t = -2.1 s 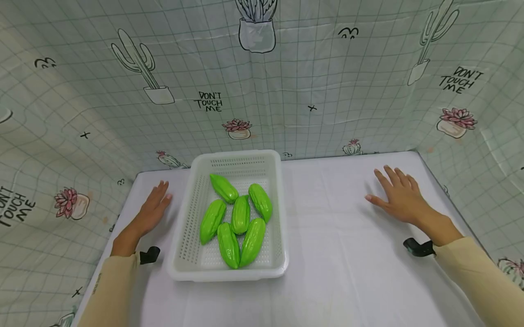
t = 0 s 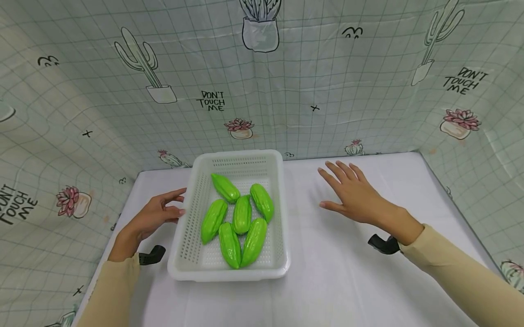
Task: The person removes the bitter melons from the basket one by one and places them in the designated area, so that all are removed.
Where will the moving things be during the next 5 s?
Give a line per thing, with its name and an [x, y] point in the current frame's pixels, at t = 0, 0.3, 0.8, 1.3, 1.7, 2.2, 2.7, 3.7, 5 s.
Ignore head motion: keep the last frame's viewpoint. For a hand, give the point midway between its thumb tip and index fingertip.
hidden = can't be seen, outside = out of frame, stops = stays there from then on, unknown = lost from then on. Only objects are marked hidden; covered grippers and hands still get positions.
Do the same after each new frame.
right hand: [321, 186] [310, 185] [289, 186] [271, 189] [263, 193] [255, 192] [250, 192] [258, 202] [258, 204]

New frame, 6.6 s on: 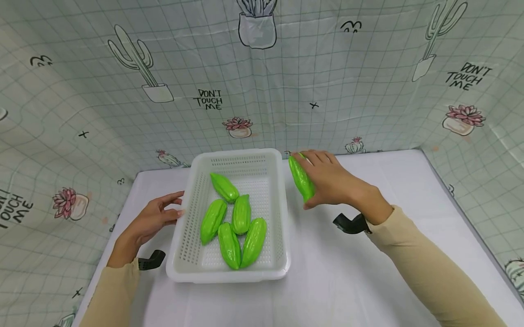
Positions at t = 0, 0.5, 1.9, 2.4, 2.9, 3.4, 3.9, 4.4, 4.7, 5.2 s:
green bitter melon: [302, 178] [319, 180] [324, 186] stops
right hand: [300, 180] [316, 182] [325, 189] [323, 189] [319, 188] [305, 193] [291, 202] [269, 211] [260, 214] [248, 213]

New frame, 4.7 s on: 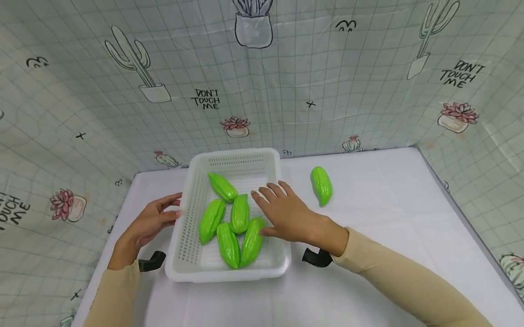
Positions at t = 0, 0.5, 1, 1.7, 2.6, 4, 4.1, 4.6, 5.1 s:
right hand: [258, 212] [246, 212] [239, 208] [238, 209] [238, 215] [240, 215] [239, 215] [237, 212] [242, 207]

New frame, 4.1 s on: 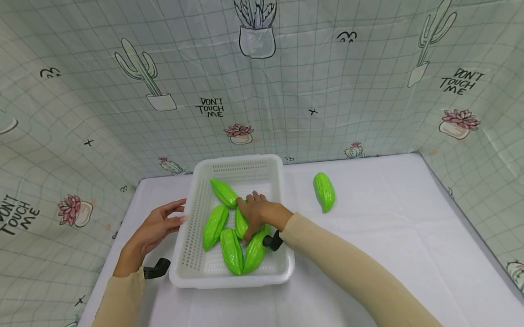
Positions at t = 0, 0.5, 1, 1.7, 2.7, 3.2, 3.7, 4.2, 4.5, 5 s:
green bitter melon: [242, 220] [240, 217] [246, 210] [269, 198] [310, 192] [324, 193] [334, 191] [342, 189] stops
right hand: [242, 220] [240, 217] [245, 212] [267, 201] [309, 194] [322, 195] [333, 193] [339, 191] stops

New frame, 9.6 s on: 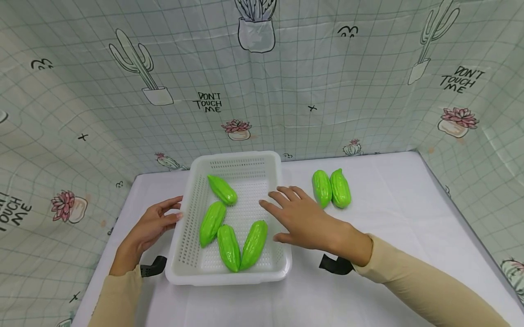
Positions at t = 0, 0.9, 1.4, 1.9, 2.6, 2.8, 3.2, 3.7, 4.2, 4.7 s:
green bitter melon: [255, 244] [255, 244] [255, 244] [255, 244] [255, 244] [255, 244] [248, 248] [245, 247] [244, 245] [244, 242]
right hand: [270, 220] [258, 230] [253, 233] [248, 234] [248, 235] [251, 236] [250, 243] stops

